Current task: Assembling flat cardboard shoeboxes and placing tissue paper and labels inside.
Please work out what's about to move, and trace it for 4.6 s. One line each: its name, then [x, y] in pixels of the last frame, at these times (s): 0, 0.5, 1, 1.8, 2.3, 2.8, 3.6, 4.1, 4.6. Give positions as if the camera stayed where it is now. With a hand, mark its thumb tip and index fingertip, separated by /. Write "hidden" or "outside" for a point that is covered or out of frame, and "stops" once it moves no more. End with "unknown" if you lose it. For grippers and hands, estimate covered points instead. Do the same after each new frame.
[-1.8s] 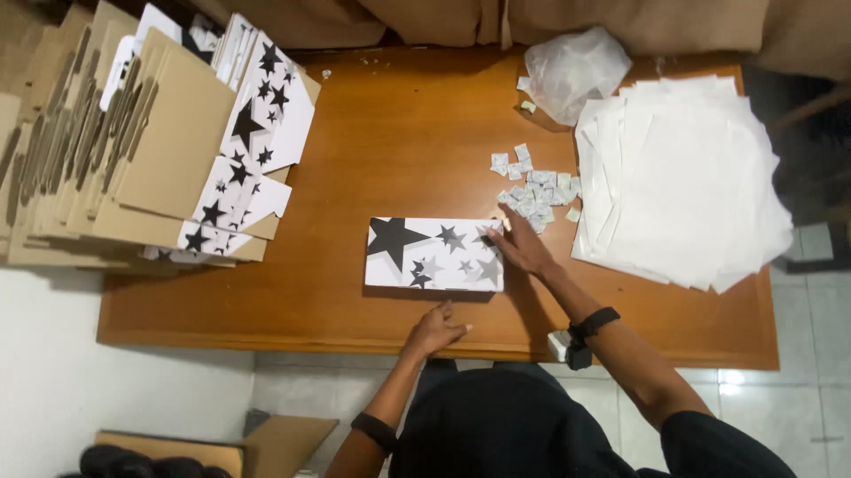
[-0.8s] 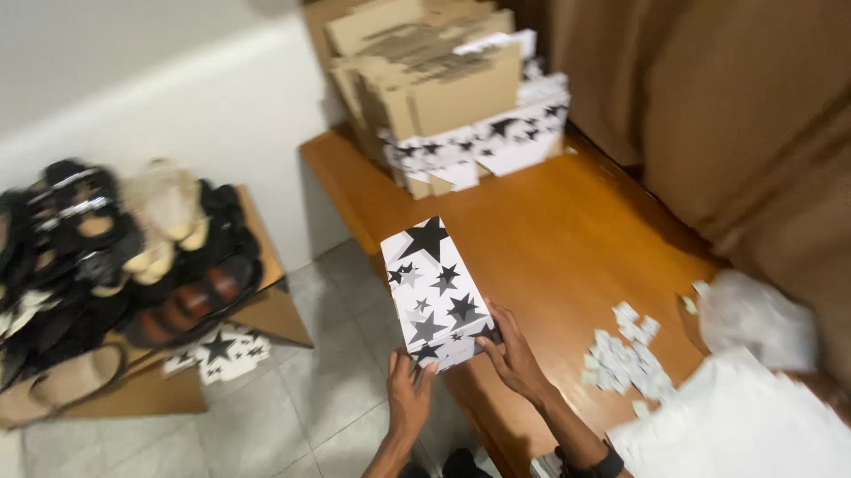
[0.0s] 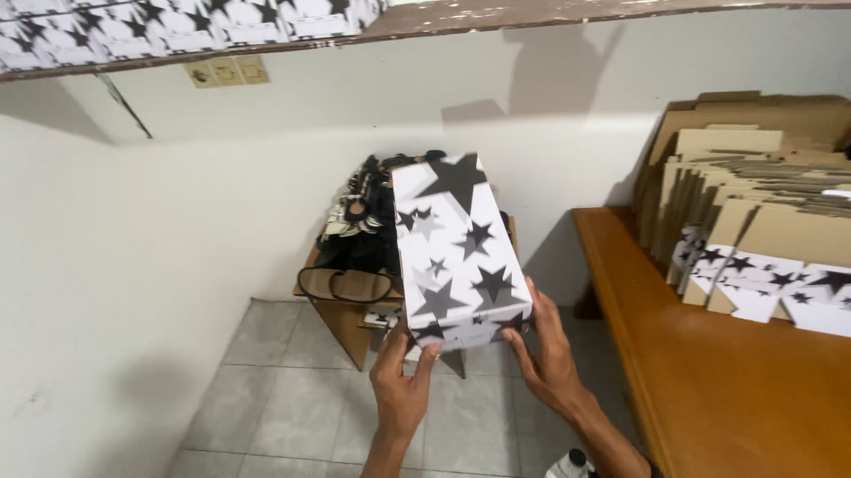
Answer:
closed star-patterned shoebox: [459, 250] [374, 129] [291, 9] outside outside outside outside outside hidden
left hand: [436, 346]/[416, 314] [324, 226]/[301, 196] [225, 98]/[182, 52] outside outside outside outside [321, 151]/[331, 117] [443, 255]/[463, 226]
right hand: [504, 331]/[527, 281] [402, 212]/[424, 157] [311, 72]/[331, 4] outside outside outside [256, 19]/outside [349, 145]/[383, 110] [504, 309]/[551, 297]

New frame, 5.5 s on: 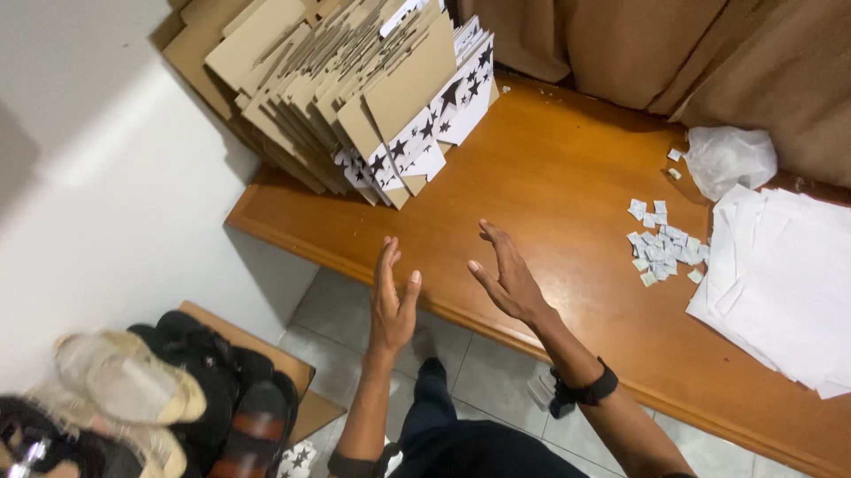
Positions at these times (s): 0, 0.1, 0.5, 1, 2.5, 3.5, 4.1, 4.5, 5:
foldable star-patterned shoebox with brown inside: [423, 113] [423, 113] [423, 113] [454, 81] [593, 134] [622, 169] [595, 195] [567, 209] [570, 226]
left hand: [416, 274]/[393, 241] [412, 239]/[389, 211] [411, 148]/[393, 133] [427, 137]/[408, 126] [532, 195]/[529, 177] [589, 158]/[578, 164] [554, 188]/[553, 170] [534, 199]/[532, 168] [546, 222]/[541, 181]
right hand: [470, 265]/[484, 220] [461, 233]/[474, 192] [444, 140]/[456, 114] [439, 124]/[434, 100] [652, 87]/[650, 87] [724, 189]/[724, 190] [672, 190]/[675, 178] [616, 206]/[626, 185] [588, 225]/[610, 202]

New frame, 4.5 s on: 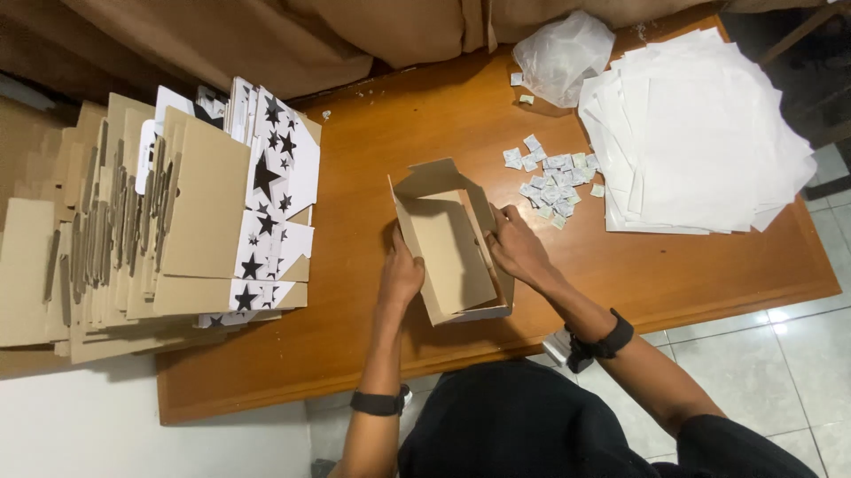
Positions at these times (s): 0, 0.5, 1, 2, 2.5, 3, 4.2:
left hand: [415, 258]/[395, 227] [441, 271]/[412, 232] [449, 265]/[412, 226] [472, 271]/[443, 228] [471, 271]/[445, 230] [473, 273]/[448, 233] [467, 278]/[466, 258]
right hand: [488, 235]/[487, 205] [480, 251]/[486, 215] [486, 273]/[486, 231] [488, 314]/[487, 232] [492, 317]/[484, 235] [490, 311]/[481, 237] [488, 283]/[495, 274]

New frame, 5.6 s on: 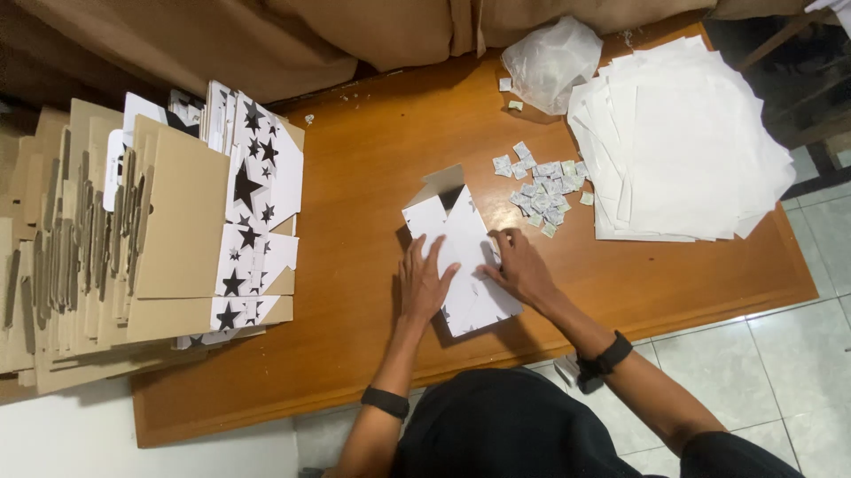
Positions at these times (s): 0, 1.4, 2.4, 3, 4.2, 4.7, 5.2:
foldable star-patterned shoebox with brown inside: [461, 259] [465, 259] [466, 250] [468, 252] [458, 241] [462, 233] [457, 233]
left hand: [459, 269]/[446, 239] [454, 239]/[417, 221] [469, 254]/[429, 222] [471, 253]/[430, 223] [449, 252]/[433, 251] [447, 278]/[443, 273] [393, 240]/[374, 230]
right hand: [480, 269]/[491, 234] [481, 231]/[451, 223] [486, 281]/[491, 264] [487, 278]/[501, 272] [488, 275]/[496, 227] [489, 262]/[465, 231] [484, 275]/[490, 227]

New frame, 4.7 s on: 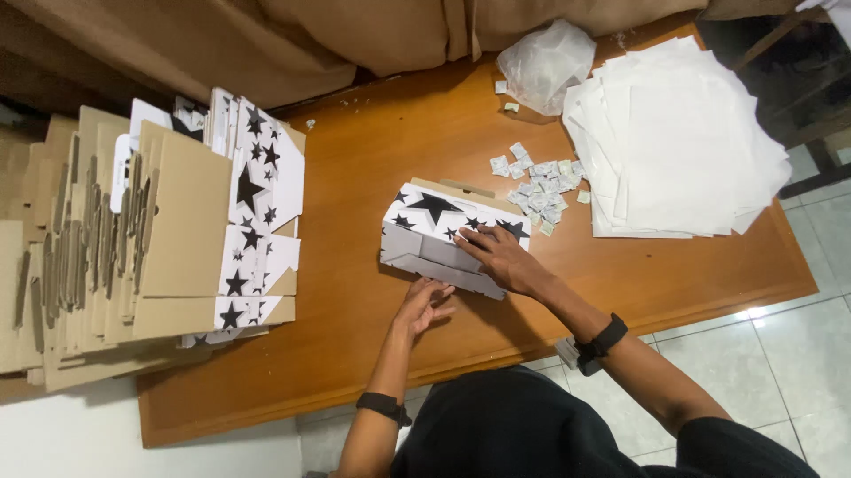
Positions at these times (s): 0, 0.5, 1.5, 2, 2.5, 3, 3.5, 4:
left hand: [442, 284]/[438, 278] [386, 248]/[367, 238] [401, 266]/[381, 251] [402, 279]/[373, 255] [417, 307]/[369, 268] [414, 315]/[389, 286] [411, 302]/[392, 287] [414, 297]/[396, 280]
right hand: [482, 268]/[458, 237] [478, 281]/[483, 233] [500, 250]/[525, 219] [503, 264]/[522, 232] [495, 291]/[523, 231] [491, 298]/[508, 238] [491, 282]/[509, 244] [493, 281]/[510, 238]

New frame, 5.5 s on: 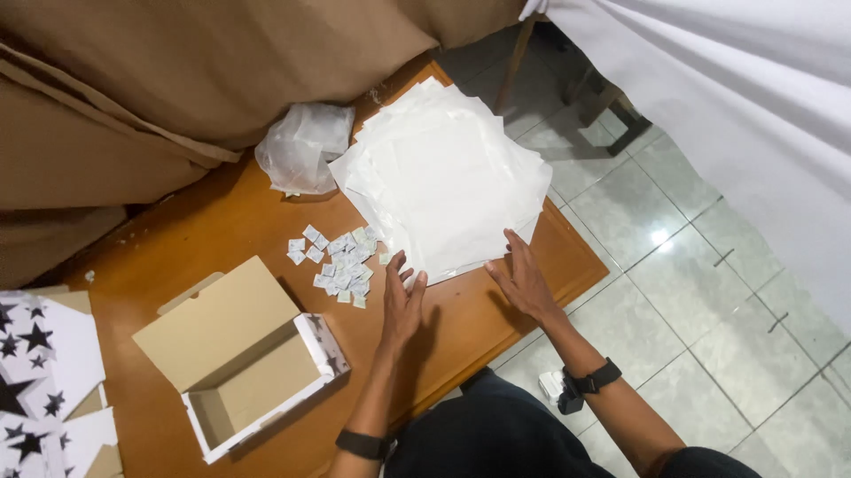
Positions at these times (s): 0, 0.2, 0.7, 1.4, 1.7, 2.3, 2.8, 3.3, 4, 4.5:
white tissue paper sheet: [449, 197] [449, 197] [453, 199] [445, 203] [430, 226] [371, 254] [385, 344] [314, 374] [287, 393] [251, 416]
left hand: [422, 274]/[402, 253] [430, 252]/[410, 238] [430, 227]/[411, 220] [427, 240]/[404, 229] [410, 238]/[398, 233] [347, 288]/[347, 275] [309, 351]/[307, 332] [243, 421]/[243, 417] [227, 443]/[226, 446] [215, 441]/[202, 422]
right hand: [487, 264]/[509, 232] [491, 239]/[511, 211] [490, 210]/[511, 188] [493, 200]/[500, 191] [477, 229]/[491, 246] [450, 272]/[441, 262] [457, 332]/[443, 319] [396, 336]/[408, 334] [355, 344]/[370, 339] [302, 382]/[290, 350]

